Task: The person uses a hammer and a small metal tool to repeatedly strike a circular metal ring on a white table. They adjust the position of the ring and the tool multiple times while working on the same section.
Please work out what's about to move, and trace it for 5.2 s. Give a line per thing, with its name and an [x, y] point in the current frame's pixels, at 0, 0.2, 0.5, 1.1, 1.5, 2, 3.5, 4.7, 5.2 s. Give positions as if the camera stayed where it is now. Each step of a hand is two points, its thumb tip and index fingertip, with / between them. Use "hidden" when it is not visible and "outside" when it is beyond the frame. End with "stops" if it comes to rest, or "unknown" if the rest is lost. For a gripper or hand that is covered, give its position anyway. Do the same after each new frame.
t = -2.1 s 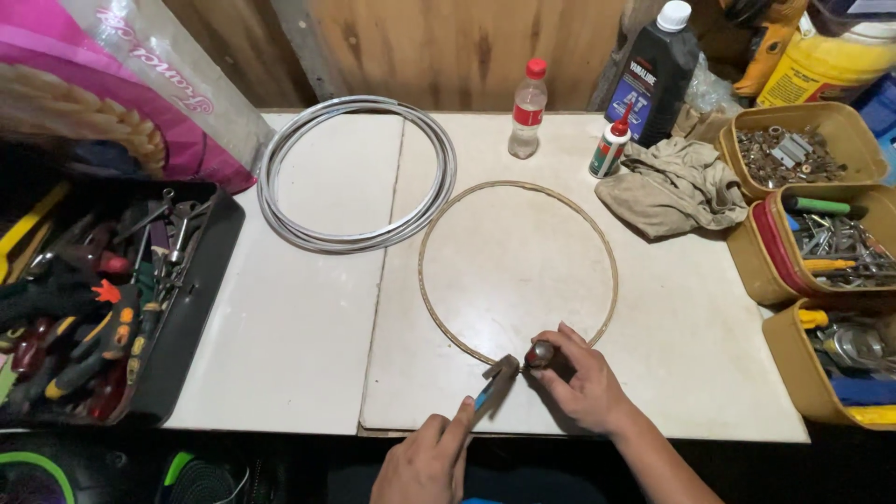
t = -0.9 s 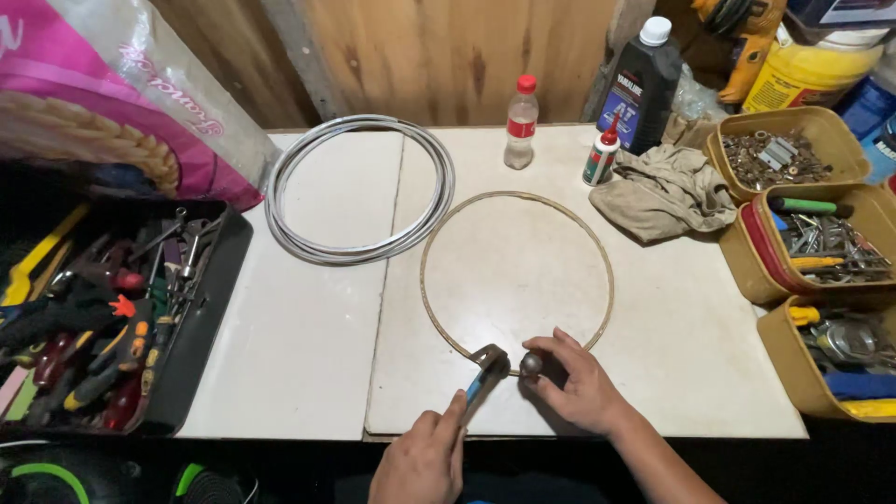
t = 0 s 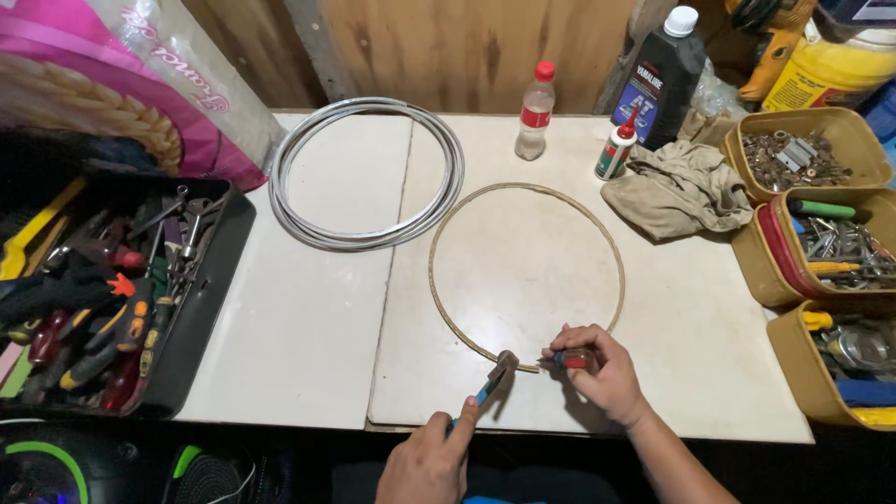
stubby red-handled screwdriver: [571, 360] [564, 358] [557, 361] [558, 354] [554, 354] [548, 360] [540, 364] [561, 366] [560, 364]
right hand: [572, 367]/[570, 350] [559, 363]/[557, 345] [552, 369]/[548, 351] [554, 364]/[551, 342] [550, 366]/[546, 345] [540, 373]/[536, 346] [536, 381]/[530, 354] [564, 377]/[555, 353] [557, 374]/[560, 353]

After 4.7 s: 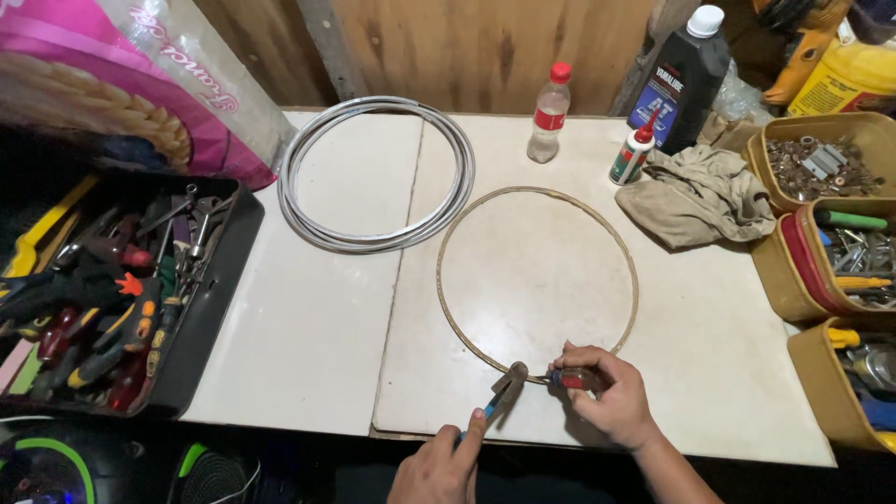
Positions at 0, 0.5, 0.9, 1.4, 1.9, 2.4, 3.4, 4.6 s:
blue-handled claw hammer: [491, 409] [490, 411] [474, 386] [465, 367] stops
stubby red-handled screwdriver: [570, 378] [569, 377] [553, 389] [539, 397] [539, 383] [541, 372] [539, 345] [526, 354]
thin brass-colored metal ring: [538, 284] [538, 284] [569, 282] [610, 312] [577, 293] stops
left hand: [471, 452]/[480, 410] [467, 451]/[480, 410] [459, 421]/[467, 376] [447, 400]/[456, 363] [448, 405]/[455, 365] [450, 408]/[458, 367] stops
right hand: [572, 389]/[563, 365] [566, 386]/[569, 365] [550, 409]/[557, 378] [533, 409]/[543, 394] [532, 391]/[535, 369] [536, 381]/[539, 355] [537, 363]/[549, 320] [533, 367]/[526, 336]

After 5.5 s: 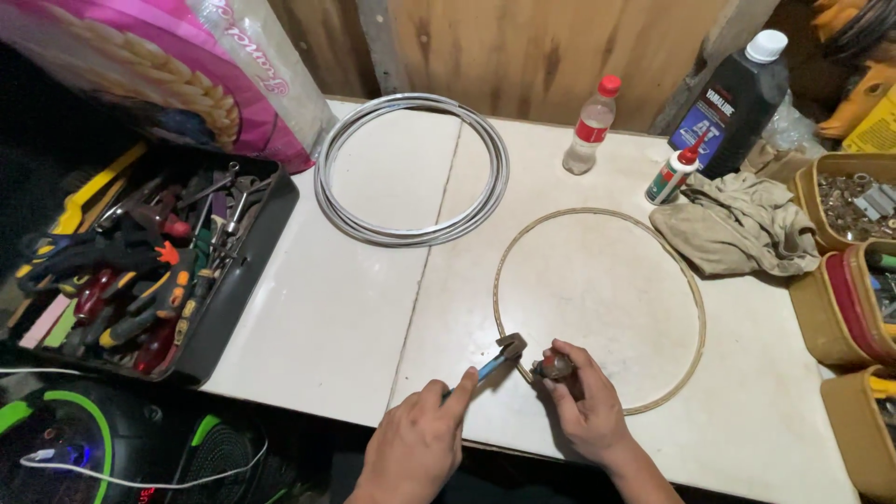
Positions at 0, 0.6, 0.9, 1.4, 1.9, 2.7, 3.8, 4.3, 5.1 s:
blue-handled claw hammer: [484, 371] [487, 378] [480, 383] [481, 381] [481, 380] [483, 384] [512, 380] [529, 385] [482, 381]
left hand: [448, 418]/[472, 371] [458, 425]/[475, 380] [455, 428]/[469, 385] [456, 427]/[470, 384] [455, 427]/[469, 383] [456, 429]/[472, 384] [465, 422]/[502, 378] [473, 420]/[514, 387] [457, 429]/[471, 383]
right hand: [556, 384]/[556, 344] [552, 384]/[547, 349] [547, 375]/[551, 341] [546, 372]/[550, 336] [545, 374]/[549, 338] [546, 377]/[541, 343] [557, 383]/[534, 344] [543, 376]/[529, 357] [551, 382]/[546, 357]

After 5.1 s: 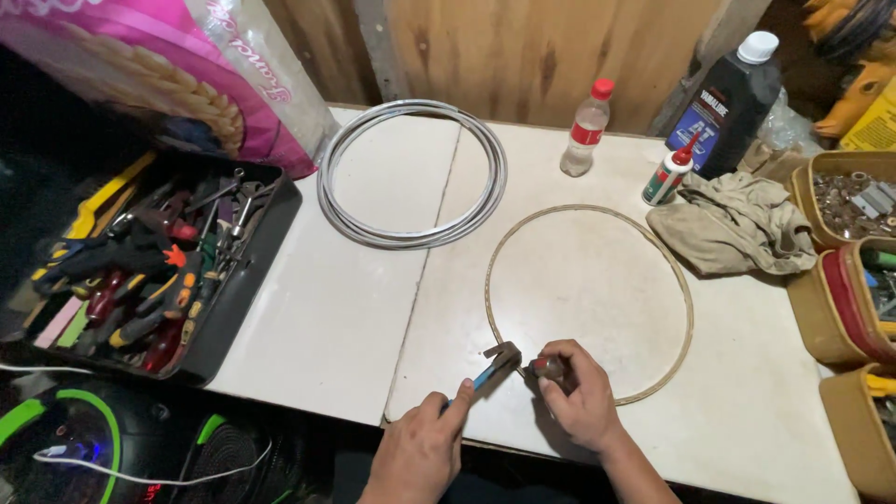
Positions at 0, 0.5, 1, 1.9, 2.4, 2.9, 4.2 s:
stubby red-handled screwdriver: [546, 368] [548, 374] [554, 374] [558, 362] [552, 356] [556, 352] [558, 350]
left hand: [456, 428]/[469, 382] [456, 425]/[468, 382] [457, 418]/[468, 381] [460, 417]/[465, 379] [458, 415]/[465, 378] [462, 407]/[466, 372] [464, 410]/[463, 373]
right hand: [548, 381]/[543, 357] [556, 389]/[554, 370] [565, 399]/[565, 371] [561, 375]/[558, 349] [561, 361]/[558, 332] stops

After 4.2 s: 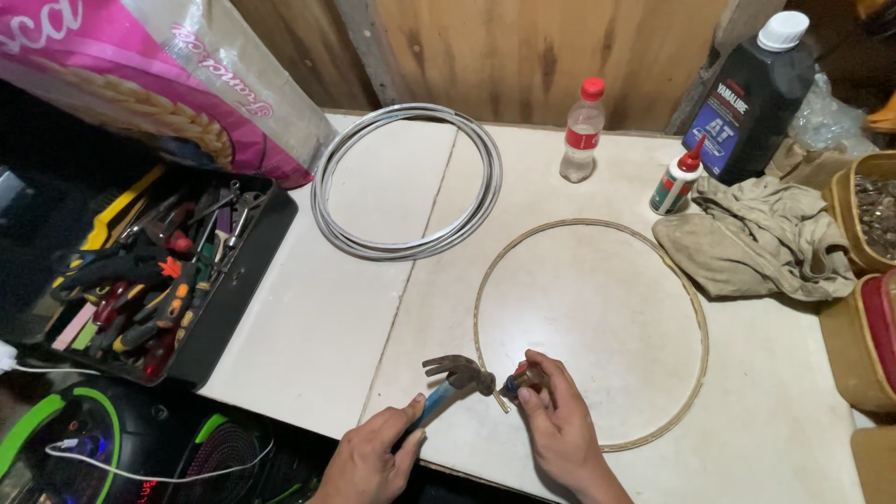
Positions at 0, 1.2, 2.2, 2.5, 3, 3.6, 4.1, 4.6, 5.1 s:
blue-handled claw hammer: [431, 402] [433, 403] [433, 403] [435, 403] [464, 375] [446, 388] [404, 361] [376, 352] [376, 352]
stubby red-handled screwdriver: [522, 378] [518, 382] [516, 382] [510, 387] [508, 392] [506, 391] [516, 391] [454, 398] [378, 376]
thin brass-colored metal ring: [591, 333] [591, 333] [591, 333] [591, 333] [591, 333] [591, 333] [591, 333] [583, 374] [593, 375]
left hand: [420, 437]/[420, 398] [420, 441]/[422, 400] [418, 440]/[420, 400] [417, 440]/[419, 400] [426, 426]/[435, 382] [409, 445]/[426, 396] [368, 397]/[387, 370] [444, 416]/[439, 356] [390, 376]/[393, 358]
right hand: [527, 390]/[525, 356] [517, 393]/[518, 362] [517, 394]/[517, 362] [511, 400]/[509, 368] [519, 407]/[509, 372] [512, 406]/[502, 375] [512, 405]/[515, 371] [446, 410]/[458, 387] [456, 364]/[447, 354]

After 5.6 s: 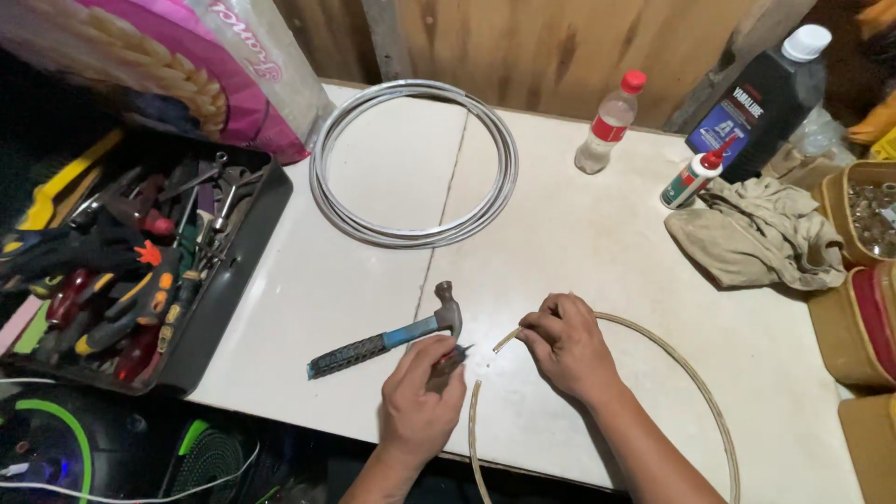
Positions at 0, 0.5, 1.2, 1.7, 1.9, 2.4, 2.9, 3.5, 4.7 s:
stubby red-handled screwdriver: [449, 361] [478, 347] [491, 347] [501, 342] [503, 345] [501, 338] [508, 340] [497, 346] [492, 334]
left hand: [458, 368]/[454, 343] [487, 356]/[487, 334] [496, 351]/[500, 338] [503, 355]/[507, 333] [501, 357]/[512, 340] [508, 350]/[509, 327] [514, 351]/[520, 328] [508, 356]/[507, 336] [499, 346]/[501, 305]

